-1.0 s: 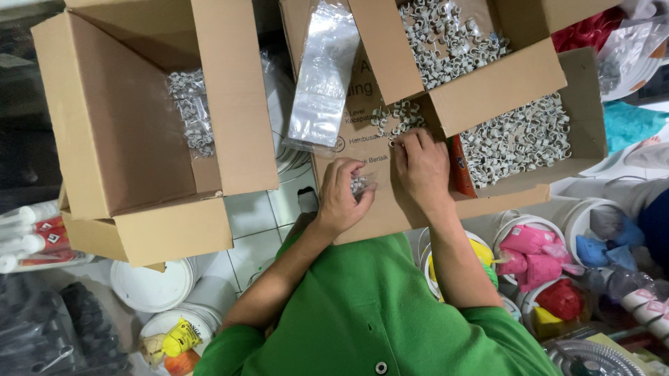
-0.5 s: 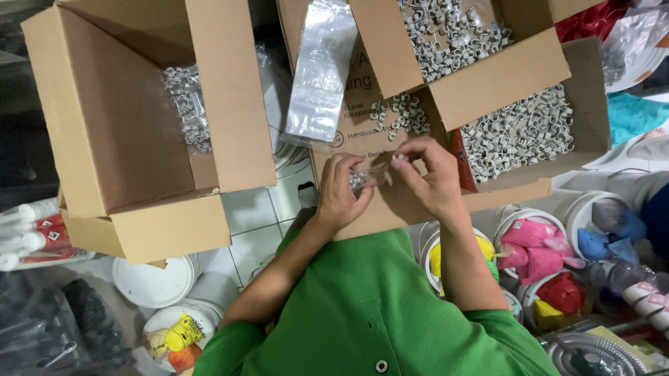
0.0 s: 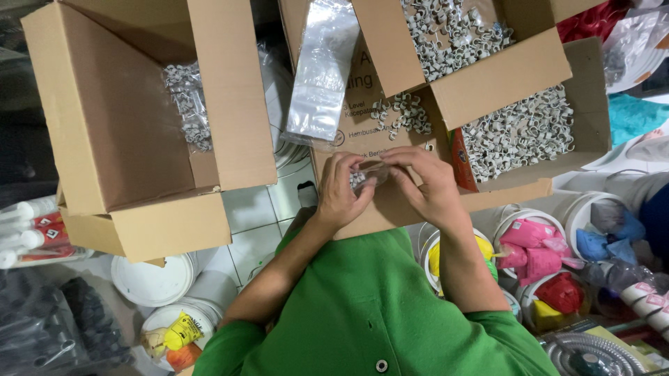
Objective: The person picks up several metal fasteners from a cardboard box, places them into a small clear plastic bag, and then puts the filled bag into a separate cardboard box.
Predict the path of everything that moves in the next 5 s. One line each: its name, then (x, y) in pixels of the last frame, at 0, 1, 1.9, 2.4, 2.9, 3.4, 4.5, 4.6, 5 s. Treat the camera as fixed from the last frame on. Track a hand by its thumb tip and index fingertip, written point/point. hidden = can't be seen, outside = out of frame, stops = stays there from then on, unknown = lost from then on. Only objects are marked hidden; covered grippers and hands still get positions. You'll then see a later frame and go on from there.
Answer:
small clear plastic bag of fasteners: (364, 178) (383, 172) (355, 174) (360, 174) (351, 172) (358, 170) (359, 178) stops
left hand: (369, 180)/(359, 158) (362, 177)/(368, 144) (343, 164)/(347, 162) (341, 162)/(342, 160) (330, 163)/(339, 154) (346, 176)/(349, 157) (344, 170)/(349, 167) (345, 172)/(350, 169) (356, 188)/(350, 166)
right hand: (392, 171)/(388, 159) (394, 193)/(394, 187) (373, 171)/(368, 164) (380, 160)/(390, 146) (367, 179)/(364, 161) (369, 177)/(365, 156) (372, 180)/(368, 165) (365, 188)/(364, 166) (366, 184)/(366, 168)

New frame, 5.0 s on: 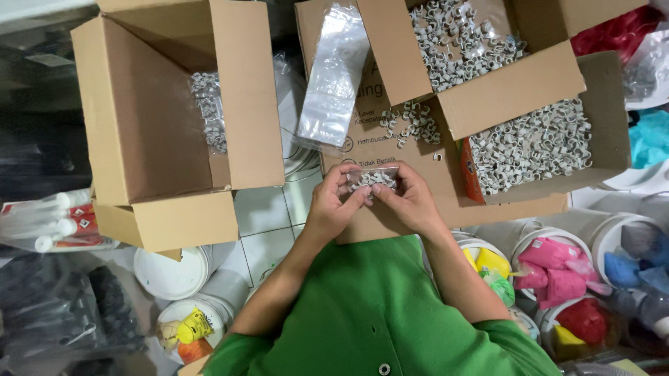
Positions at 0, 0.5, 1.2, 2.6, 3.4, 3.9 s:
small clear plastic bag of fasteners: (372, 183) (350, 199) (194, 231) (149, 101) (192, 81) (215, 79)
left hand: (365, 190)/(361, 169) (344, 215)/(337, 192) (164, 253)/(133, 222) (124, 154)/(107, 124) (123, 159)/(108, 132) (124, 158)/(108, 136)
right hand: (376, 188)/(377, 172) (361, 206)/(358, 186) (219, 234)/(220, 209) (165, 105)/(162, 99) (194, 70)/(193, 56) (231, 72)/(224, 70)

